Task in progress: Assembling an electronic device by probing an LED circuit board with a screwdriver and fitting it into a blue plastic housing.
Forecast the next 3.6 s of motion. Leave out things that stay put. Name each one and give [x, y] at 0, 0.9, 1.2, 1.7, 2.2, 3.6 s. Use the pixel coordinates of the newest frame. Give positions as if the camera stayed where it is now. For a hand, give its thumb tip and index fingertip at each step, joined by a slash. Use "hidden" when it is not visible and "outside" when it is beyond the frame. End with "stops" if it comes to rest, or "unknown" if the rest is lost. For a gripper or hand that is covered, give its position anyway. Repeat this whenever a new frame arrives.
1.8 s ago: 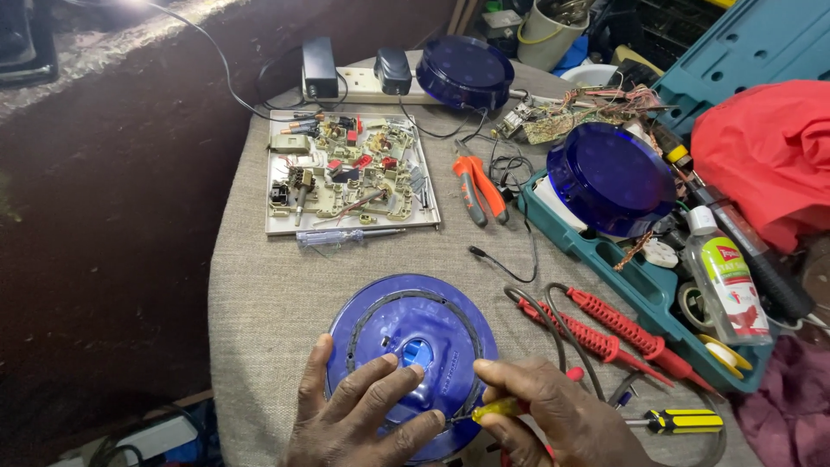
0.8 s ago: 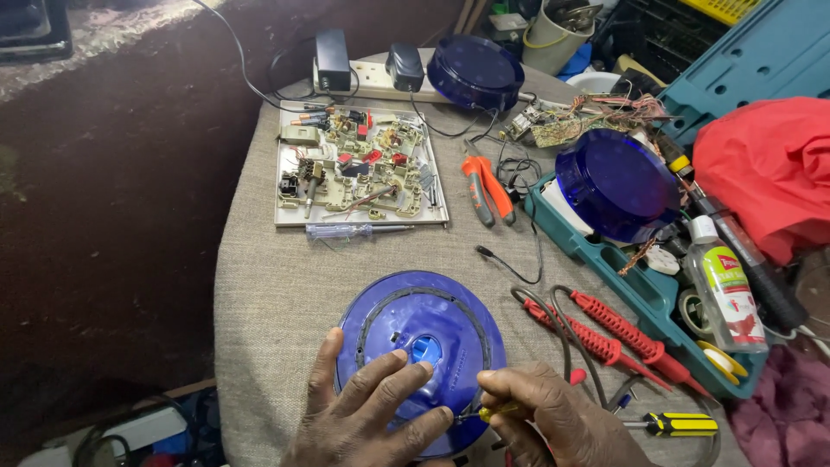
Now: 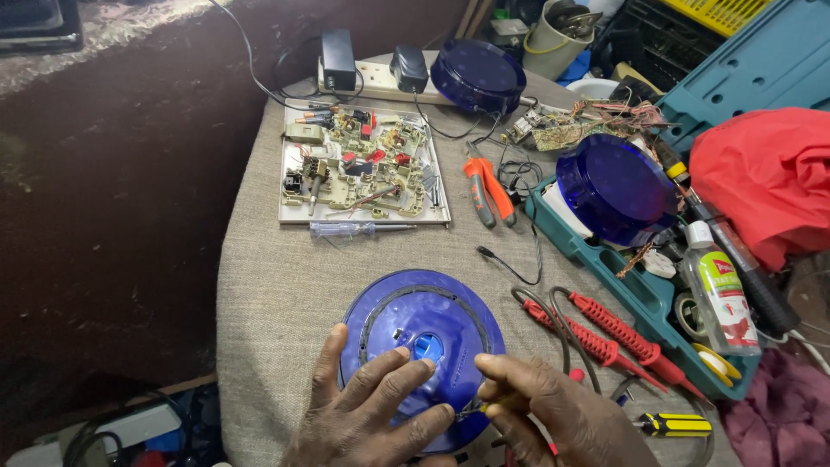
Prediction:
round blue plastic housing with black ring: [423, 359] [422, 358] [423, 359] [431, 344] [437, 305] [417, 329]
left hand: [465, 457]/[447, 411] [465, 456]/[448, 410] [465, 458]/[448, 411] [446, 396]/[431, 334] [430, 300]/[430, 259] [386, 335]/[409, 293]
right hand: [493, 415]/[482, 358] [482, 414]/[478, 353] [477, 408]/[493, 389] [480, 403]/[494, 375] [526, 329]/[537, 314] [701, 415]/[695, 398]

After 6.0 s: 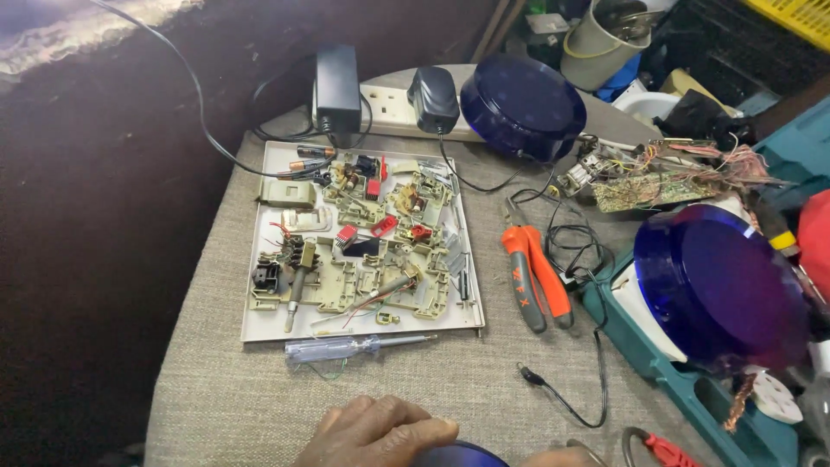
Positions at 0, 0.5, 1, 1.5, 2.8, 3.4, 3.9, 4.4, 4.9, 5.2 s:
round blue plastic housing with black ring: [456, 458] [447, 465] outside outside outside outside outside outside stops
left hand: outside/[453, 425] outside/[456, 425] outside/[459, 426] outside/[457, 434] outside/[455, 443] outside outside stops

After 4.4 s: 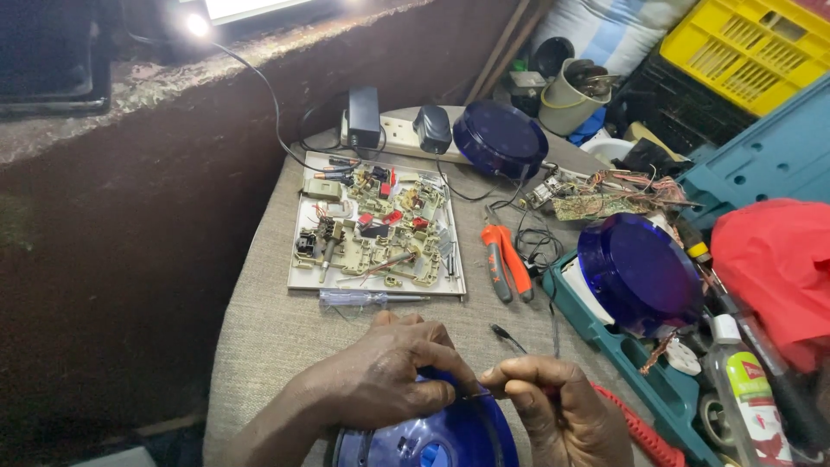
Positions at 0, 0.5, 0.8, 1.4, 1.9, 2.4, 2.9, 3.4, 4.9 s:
small yellow screwdriver with red cap: [521, 393] [520, 388] [519, 387] [518, 387] [509, 382] [510, 381] [510, 385] [499, 383] [501, 368]
left hand: [450, 397]/[478, 398] [449, 396]/[480, 395] [448, 396]/[479, 397] [463, 404]/[475, 397] [461, 400]/[472, 394] [460, 398]/[472, 399] [459, 397]/[472, 393] [458, 396]/[473, 394] [455, 393]/[464, 385]
right hand: [514, 386]/[509, 370] [514, 382]/[509, 368] [511, 380]/[505, 368] [503, 400]/[508, 333] [478, 389]/[495, 358] [503, 401]/[521, 331] [484, 397]/[501, 350] [487, 398]/[482, 353] [473, 374]/[482, 339]

